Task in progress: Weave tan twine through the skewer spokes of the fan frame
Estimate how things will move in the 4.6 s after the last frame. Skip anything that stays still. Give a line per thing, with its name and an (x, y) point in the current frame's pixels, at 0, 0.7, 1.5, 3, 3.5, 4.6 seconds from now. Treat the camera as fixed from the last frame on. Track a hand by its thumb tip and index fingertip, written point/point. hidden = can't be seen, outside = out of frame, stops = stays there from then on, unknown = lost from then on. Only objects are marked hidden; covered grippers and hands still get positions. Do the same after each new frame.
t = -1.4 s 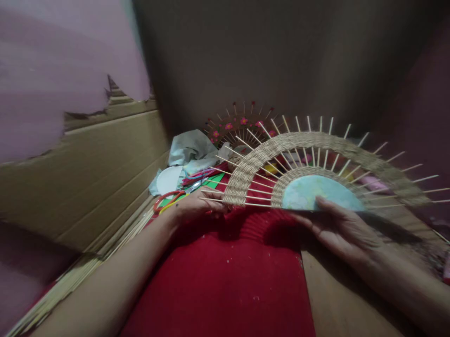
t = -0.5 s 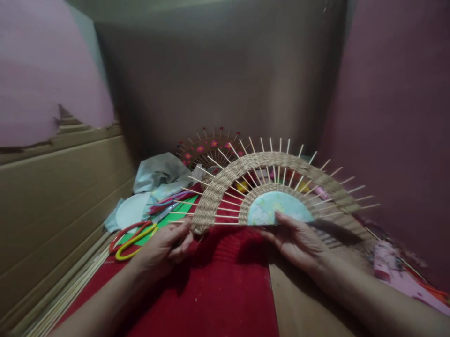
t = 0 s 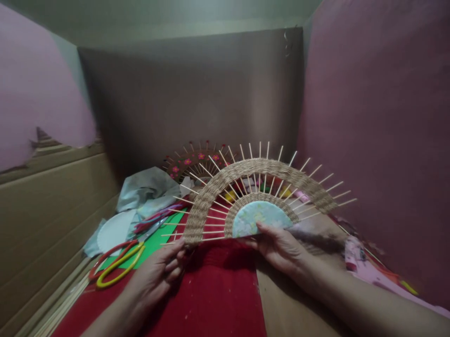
woven skewer fan frame with blue center: (257, 192) (256, 192) (255, 194) (241, 208) (238, 214) (241, 217)
small ball of tan twine with loose strand: (189, 247) hidden hidden hidden hidden (169, 262)
left hand: (185, 242)/(185, 243) (183, 245)/(183, 238) (182, 238)/(180, 238) (187, 244)/(187, 258) (186, 249)/(188, 269) (160, 262)/(161, 267)
right hand: (257, 224)/(256, 220) (256, 223)/(250, 218) (254, 230)/(257, 227) (207, 232)/(208, 221) (208, 237)/(209, 224) (202, 245)/(203, 245)

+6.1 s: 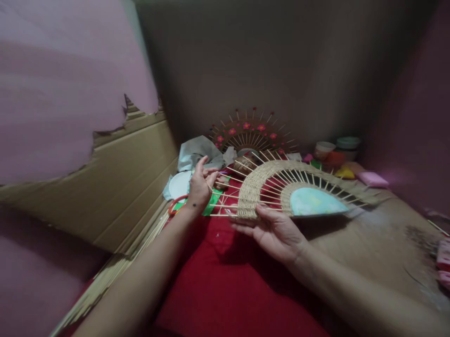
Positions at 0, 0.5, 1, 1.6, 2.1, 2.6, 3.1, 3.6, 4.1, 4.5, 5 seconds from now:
woven skewer fan frame with blue center: (301, 183) (298, 186) (297, 188) (297, 188) (295, 190) (295, 190) (294, 190) (290, 191) (287, 190) stops
small ball of tan twine with loose strand: (222, 182) (229, 186) stops
left hand: (220, 175)/(213, 162) (228, 208)/(233, 192) (210, 215)/(212, 218) (234, 209)/(237, 207) (229, 202)/(230, 202) (210, 205)/(209, 207) (232, 206)/(235, 205) unknown
right hand: (255, 206)/(253, 206) (252, 209)/(247, 206) (253, 210)/(247, 207) (252, 211)/(246, 209) (250, 214)/(253, 213) (251, 214)/(254, 213) (250, 215)/(246, 209) (249, 217)/(243, 212) (249, 217)/(245, 213) (248, 218)/(249, 216) (248, 225)/(242, 218)

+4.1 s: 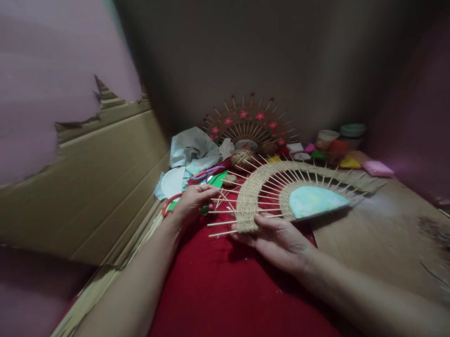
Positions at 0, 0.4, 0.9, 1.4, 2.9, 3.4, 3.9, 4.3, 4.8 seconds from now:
woven skewer fan frame with blue center: (295, 185) (294, 185) (295, 187) (294, 200) (289, 207) (284, 210) (283, 215) (279, 222) (282, 230)
left hand: (221, 193)/(219, 196) (215, 187)/(214, 188) (228, 191)/(227, 192) (242, 192)/(240, 195) (232, 189)/(229, 191) (241, 192)/(239, 193) (242, 194)/(240, 195) (242, 196)/(242, 199) (231, 199)/(230, 193)
right hand: (253, 217)/(249, 212) (252, 218)/(253, 216) (253, 227)/(246, 219) (259, 250)/(247, 236) (261, 269)/(236, 253) (259, 270)/(236, 261) (248, 266)/(244, 291) (248, 188)/(244, 189) (247, 196)/(245, 201)

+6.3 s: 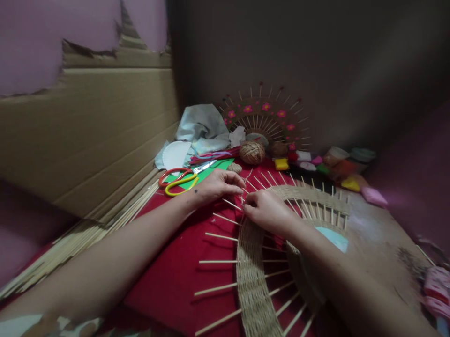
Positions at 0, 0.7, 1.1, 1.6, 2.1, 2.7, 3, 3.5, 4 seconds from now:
left hand: (245, 193)/(246, 189) (248, 194)/(247, 189) (243, 187)/(246, 184) (238, 181)/(242, 176) (242, 186)/(242, 181) (242, 187)/(243, 180) (241, 190)/(244, 182) (241, 189)/(245, 189) (245, 192)/(248, 187)
right hand: (247, 206)/(247, 215) (248, 203)/(246, 209) (250, 199)/(249, 204) (254, 196)/(253, 203) (252, 198)/(251, 206) (249, 203)/(249, 213) stops

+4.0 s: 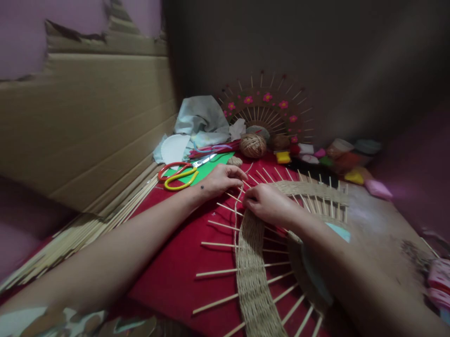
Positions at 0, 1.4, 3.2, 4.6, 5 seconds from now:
woven skewer fan frame with blue center: (285, 243) (286, 238) (269, 204) (267, 224) (268, 232)
left hand: (245, 185)/(248, 181) (244, 192)/(244, 185) (251, 168)/(257, 167) (250, 178)/(254, 173) (257, 182)/(262, 167)
right hand: (249, 199)/(247, 209) (262, 186)/(260, 189) (252, 163)/(251, 165) (260, 178)/(254, 179) (268, 159)/(260, 159)

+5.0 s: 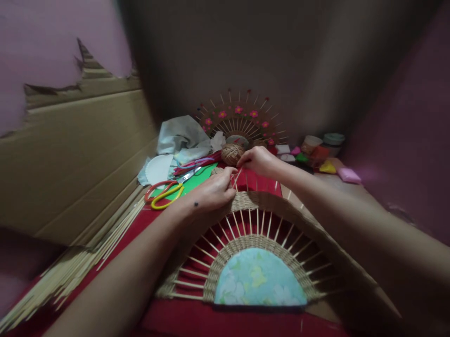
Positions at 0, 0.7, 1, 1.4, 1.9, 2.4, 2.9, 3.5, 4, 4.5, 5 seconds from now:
small ball of tan twine with loose strand: (217, 172) (220, 171) (221, 172) (223, 173) (222, 176) (222, 176) (220, 178) (218, 179) (219, 181) (221, 178) (242, 173)
left hand: (234, 189)/(239, 174) (236, 190)/(242, 184) (238, 192)/(243, 187) (239, 193)/(244, 186) (227, 198)/(234, 193) (223, 189)/(228, 189) (231, 196)/(233, 200) (241, 195)/(242, 198) (241, 196)/(245, 194) (246, 198)/(249, 195) (246, 200)/(247, 199)
right hand: (244, 166)/(238, 167) (249, 169)/(245, 169) (251, 172)/(247, 174) (257, 174)/(252, 179) (257, 191)/(253, 193) (255, 189)/(250, 190) (254, 189)/(250, 191) (257, 188)/(253, 190) (265, 183)/(262, 186) (271, 180)/(266, 181) (276, 145)/(280, 144)

